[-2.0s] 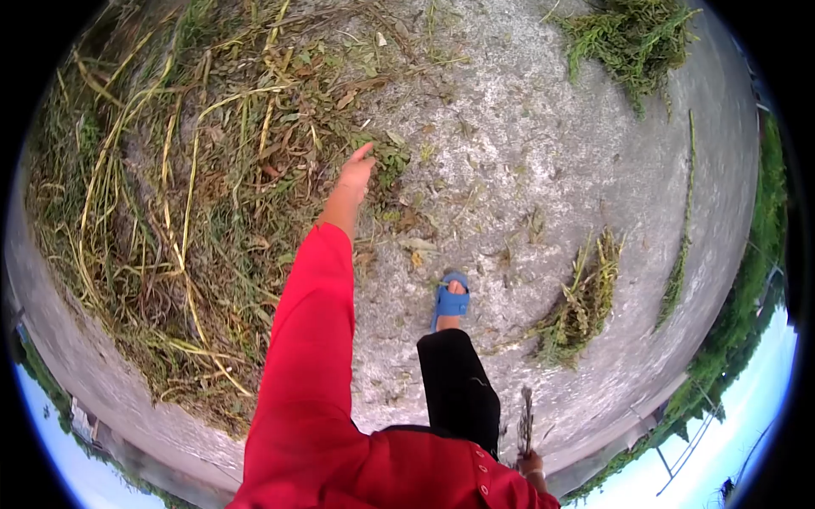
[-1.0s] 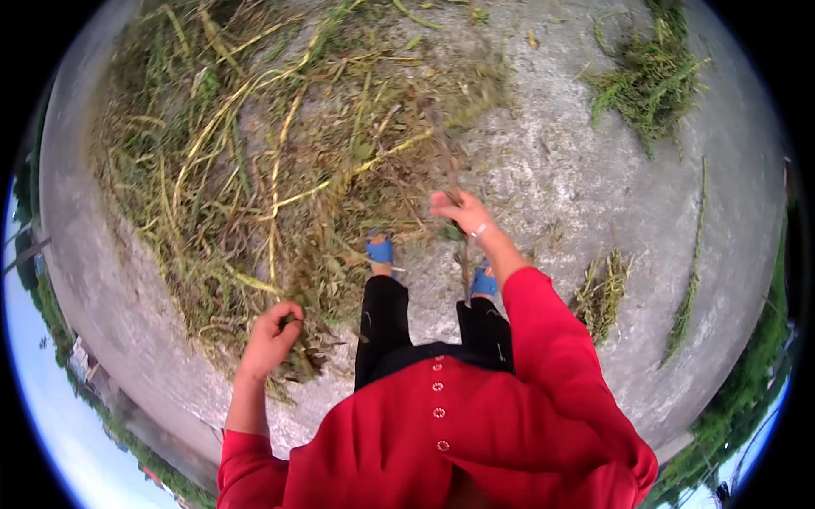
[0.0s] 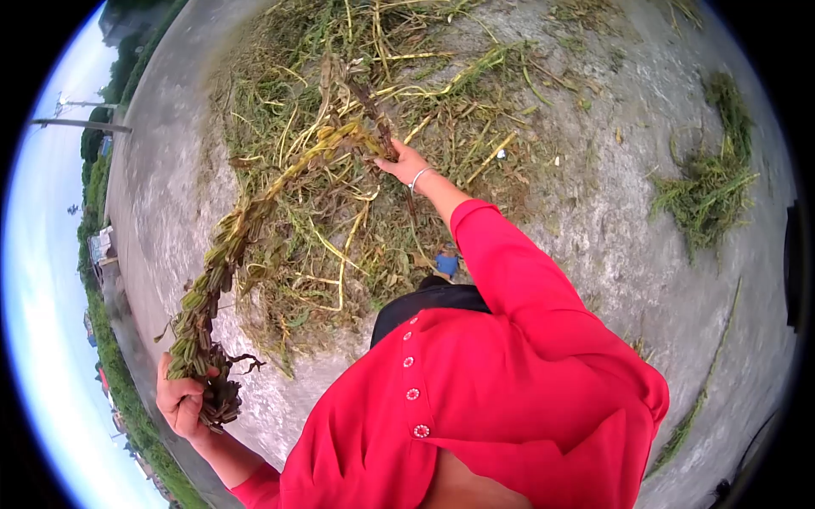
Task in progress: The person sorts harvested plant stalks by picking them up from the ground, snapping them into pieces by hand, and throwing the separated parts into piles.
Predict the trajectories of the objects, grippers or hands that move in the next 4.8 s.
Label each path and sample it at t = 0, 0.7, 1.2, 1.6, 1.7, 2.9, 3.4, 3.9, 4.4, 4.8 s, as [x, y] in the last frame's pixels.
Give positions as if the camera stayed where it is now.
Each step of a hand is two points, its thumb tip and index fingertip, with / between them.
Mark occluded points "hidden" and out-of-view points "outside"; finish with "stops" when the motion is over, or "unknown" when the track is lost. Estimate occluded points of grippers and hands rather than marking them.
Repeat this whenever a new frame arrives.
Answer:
dried brown stalk with curled tip: [379, 127] [341, 39] [410, 137] [574, 103] [578, 113] [619, 191] [640, 178] [643, 256] [630, 359] [552, 425]
long yellow stalk with seed pods: [312, 155] [332, 89] [458, 150] [499, 131] [501, 141] [502, 252] [495, 201] [548, 256] [523, 243] [408, 221]
left hand: [201, 397]/[201, 386] [246, 294]/[234, 283] [443, 183]/[425, 162] [426, 183]/[414, 169] [423, 188]/[414, 172] [432, 286]/[422, 279] [417, 234]/[408, 204] [507, 294]/[505, 282] [403, 164]/[379, 194] [326, 169]/[323, 180]
right hand: [375, 160]/[377, 146] [413, 88]/[440, 67] [506, 171]/[513, 154] [647, 149]/[654, 103] [638, 152]/[645, 108] [588, 240]/[597, 221] [561, 224]/[570, 217] [584, 237]/[590, 235] [594, 387]/[602, 385] [540, 397]/[549, 391]

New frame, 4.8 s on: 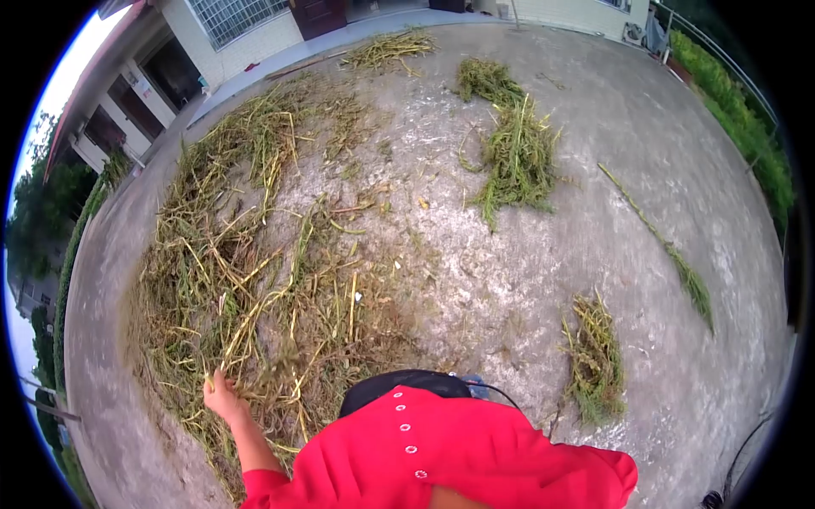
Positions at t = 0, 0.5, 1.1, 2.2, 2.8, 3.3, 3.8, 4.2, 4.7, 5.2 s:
long yellow stalk with seed pods: [274, 375] [298, 392] [423, 304] [560, 318] hidden hidden hidden hidden hidden hidden
thin branched brown twig: hidden hidden hidden hidden [359, 346] [367, 354] [431, 336] [417, 352] [455, 360] [471, 286]
small wilted leafy sprig: hidden hidden hidden hidden hidden hidden hidden hidden [398, 362] [338, 353]
left hand: [215, 370]/[217, 377] [231, 384]/[233, 392] [415, 358]/[426, 330] [386, 412]/[386, 411] [342, 366]/[331, 351] [359, 381]/[357, 382] [426, 368]/[422, 363] [369, 330]/[382, 326] [373, 351]/[380, 362] [323, 389]/[328, 403]
right hand: [520, 414]/[526, 404] [422, 44]/[429, 19] [413, 310]/[405, 320] [514, 343]/[513, 345] [475, 393]/[478, 396] [449, 376]/[453, 379] [417, 347]/[420, 347] [438, 360]/[441, 359] [451, 340]/[450, 341] [450, 292]/[456, 296]

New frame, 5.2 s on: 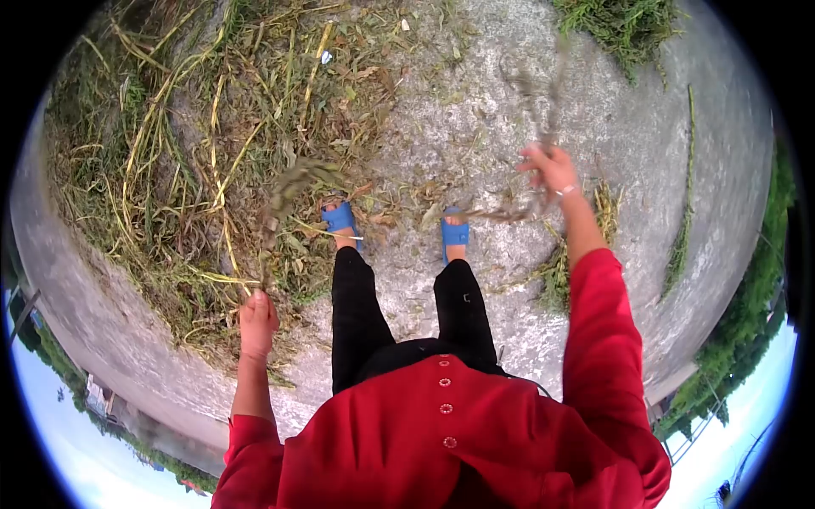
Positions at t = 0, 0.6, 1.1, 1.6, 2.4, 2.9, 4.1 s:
thin branched brown twig: [550, 140] [382, 125] [316, 118] [463, 151] [556, 108] hidden outside
small wilted leafy sprig: [280, 204] [254, 240] [260, 231] [193, 228] [206, 277] [266, 244] hidden
left hand: [257, 290]/[268, 316] [250, 308]/[259, 331] [253, 332]/[258, 344] [195, 286]/[211, 314] [225, 317]/[252, 332] [253, 288]/[289, 313] [478, 171]/[455, 192]
right hand: [530, 146]/[528, 149] [358, 108]/[351, 120] [286, 112]/[292, 134] [449, 167]/[471, 149] [540, 154]/[542, 154] unknown

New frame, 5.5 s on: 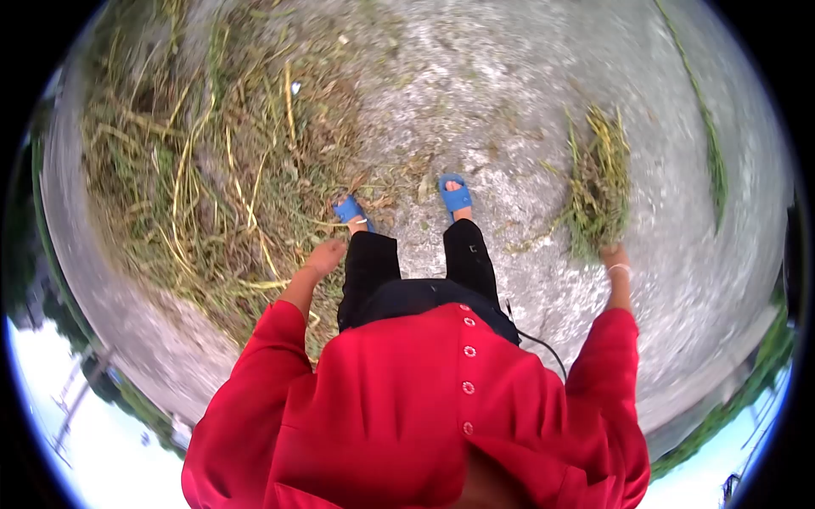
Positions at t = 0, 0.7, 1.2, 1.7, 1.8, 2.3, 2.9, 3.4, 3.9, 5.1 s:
long green leafy stalk: hidden [287, 160] [289, 156] [293, 185] [292, 194] [341, 188] [329, 185] [316, 117] [256, 110] [181, 67]
short yellow stalk: [289, 102] [289, 102] [289, 102] [305, 144] [295, 171] [335, 169] [295, 172] [238, 212] [251, 287] [251, 287]
left hand: [343, 244]/[342, 244] [295, 192]/[288, 190] [304, 203]/[297, 199] [293, 273]/[286, 261] [289, 272]/[279, 260] [310, 264]/[303, 258] [300, 199]/[303, 210] [218, 208]/[234, 205] [121, 231]/[122, 194] [176, 172]/[186, 135]
right hand: [600, 248]/[614, 242] [477, 231]/[483, 236] [427, 187]/[430, 186] [293, 159]/[284, 162] [304, 156]/[302, 153] [356, 159]/[370, 154] [363, 174]/[369, 165] [408, 126]/[424, 128] [433, 153]/[447, 158] [303, 113]/[319, 133]

